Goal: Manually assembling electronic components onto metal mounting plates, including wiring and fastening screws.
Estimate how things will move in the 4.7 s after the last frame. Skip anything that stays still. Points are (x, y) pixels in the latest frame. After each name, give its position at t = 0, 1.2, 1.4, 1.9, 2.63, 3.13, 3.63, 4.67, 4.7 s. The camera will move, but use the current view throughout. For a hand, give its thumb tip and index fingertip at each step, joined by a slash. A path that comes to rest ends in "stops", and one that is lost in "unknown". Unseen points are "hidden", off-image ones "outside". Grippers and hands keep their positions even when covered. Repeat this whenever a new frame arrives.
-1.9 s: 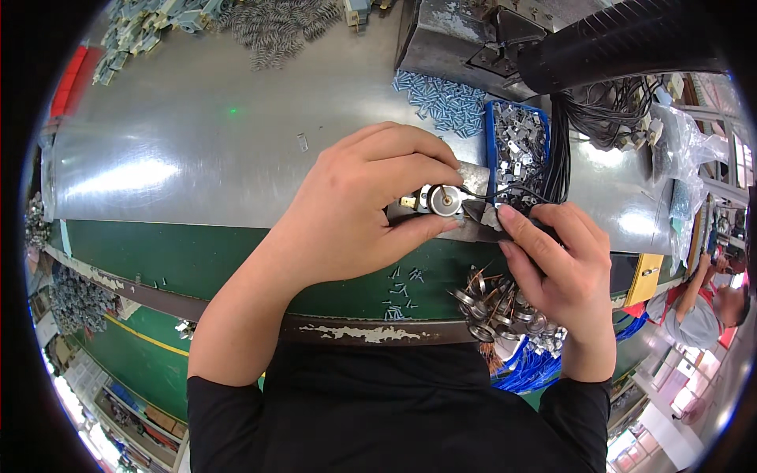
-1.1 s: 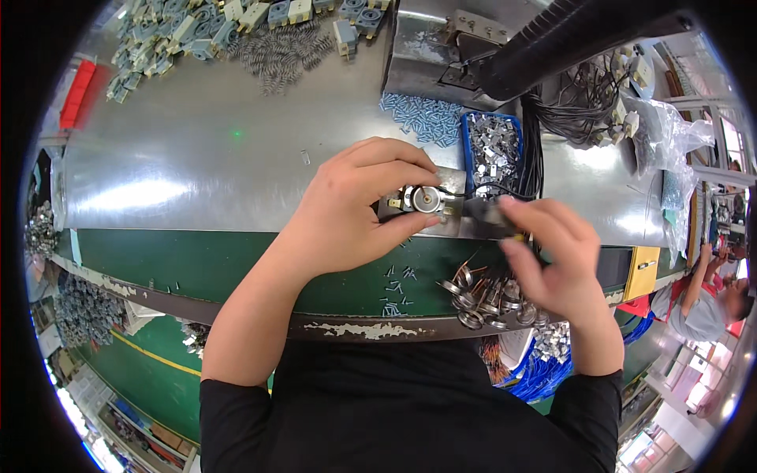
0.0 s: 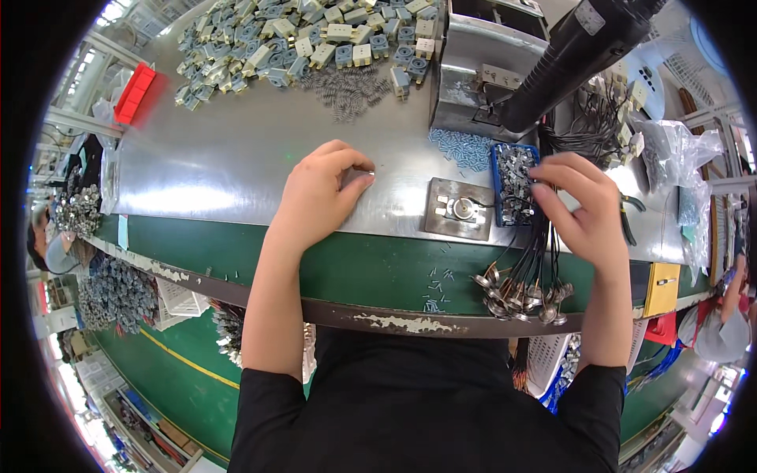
small metal clip: hidden (540, 172) (522, 183) (484, 202) (476, 203) hidden hidden hidden hidden
black electric screwdriver: (574, 53) (574, 53) (574, 53) (574, 53) (574, 53) (574, 53) (574, 53) (602, 30) (601, 29)
left hand: (367, 181)/(365, 167) (479, 192)/(465, 176) (462, 208)/(466, 178) (463, 227)/(470, 199) (468, 226)/(468, 197) (462, 228)/(474, 197) (466, 226)/(477, 204) stops
right hand: (542, 187)/(538, 173) (535, 180)/(535, 174) (525, 187)/(525, 186) (495, 198)/(495, 195) (487, 204)/(487, 200) (487, 207)/(493, 197) (676, 120)/(591, 37) (698, 78)/outside (700, 82)/outside

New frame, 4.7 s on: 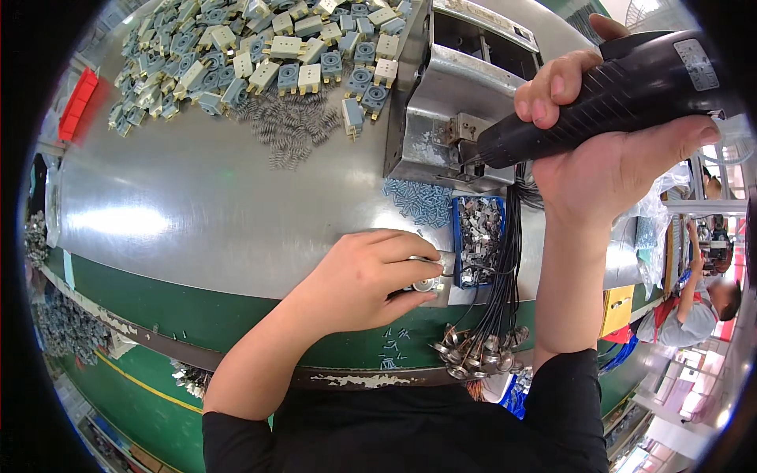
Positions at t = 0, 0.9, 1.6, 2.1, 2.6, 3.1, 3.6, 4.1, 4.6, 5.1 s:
black electric screwdriver: (615, 92) (589, 259) (548, 314) (520, 354) (510, 373) (521, 340) (540, 320) (605, 299) (641, 213) (578, 163)
right hand: (714, 187)/(588, 21) (734, 290)/(558, 64) (652, 428)/(605, 171) outside/(608, 228) outside/(601, 247) (607, 471)/(568, 240) (642, 435)/(526, 232) (691, 380)/(593, 182) (704, 258)/(643, 157) (590, 299)/(593, 272)

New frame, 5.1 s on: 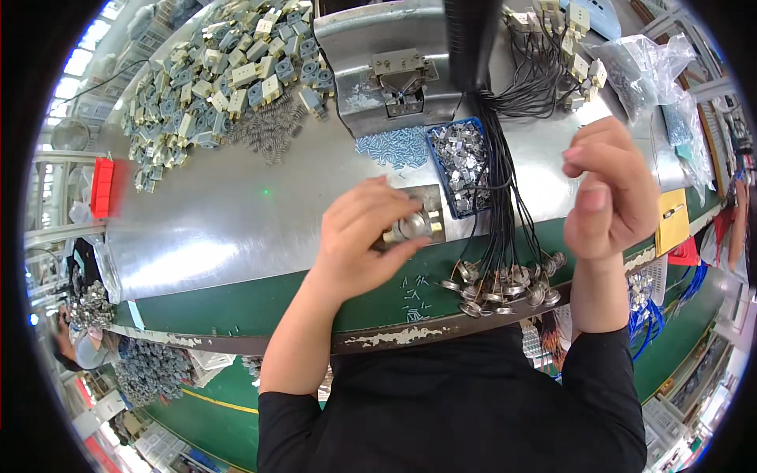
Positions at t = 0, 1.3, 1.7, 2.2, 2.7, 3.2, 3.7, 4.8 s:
thermostat switch with round metal cap and black lead: (412, 225) (413, 236) (412, 230) (426, 233) (424, 241) (424, 253) (424, 256) outside
left hand: (421, 237)/(419, 208) (424, 254)/(388, 236) (417, 246)/(395, 201) (395, 241)/(412, 207) (394, 256)/(406, 214) (419, 279)/(411, 231) (420, 270)/(415, 234) (464, 313)/(455, 291)
right hand: (573, 179)/(570, 148) (434, 244)/(423, 206) (438, 236)/(445, 200) (439, 271)/(468, 207) (439, 269)/(458, 218) (435, 285)/(440, 243) (436, 268)/(440, 230) outside

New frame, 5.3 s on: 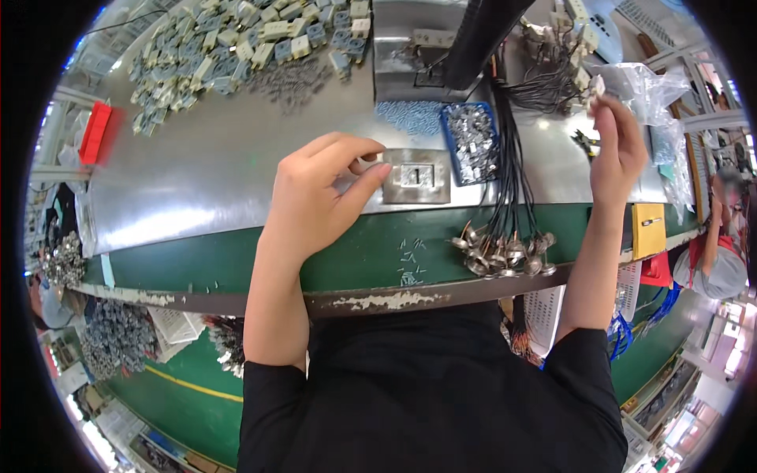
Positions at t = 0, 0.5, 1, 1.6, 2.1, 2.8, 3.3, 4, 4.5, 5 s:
small bunch of loose screws: (410, 263) (410, 263) (410, 263) hidden hidden (421, 278) (409, 277) stops
left hand: (377, 168)/(372, 153) (413, 248)/(416, 220) (403, 249)/(406, 229) (429, 287)/(437, 245) (422, 319)/(426, 277) (414, 295)/(421, 264) (268, 250)/(266, 259) (148, 325)/(136, 322) (350, 191)/(314, 198) (400, 193)/(399, 166)
right hand: (608, 112)/(601, 94) (582, 141)/(578, 137) (582, 145)/(578, 139) (581, 143)/(576, 137) (581, 144)/(576, 138) (582, 144)/(576, 138) (587, 145)/(580, 139) (584, 145)/(578, 138) (547, 155)/(546, 152) (521, 157)/(525, 163)

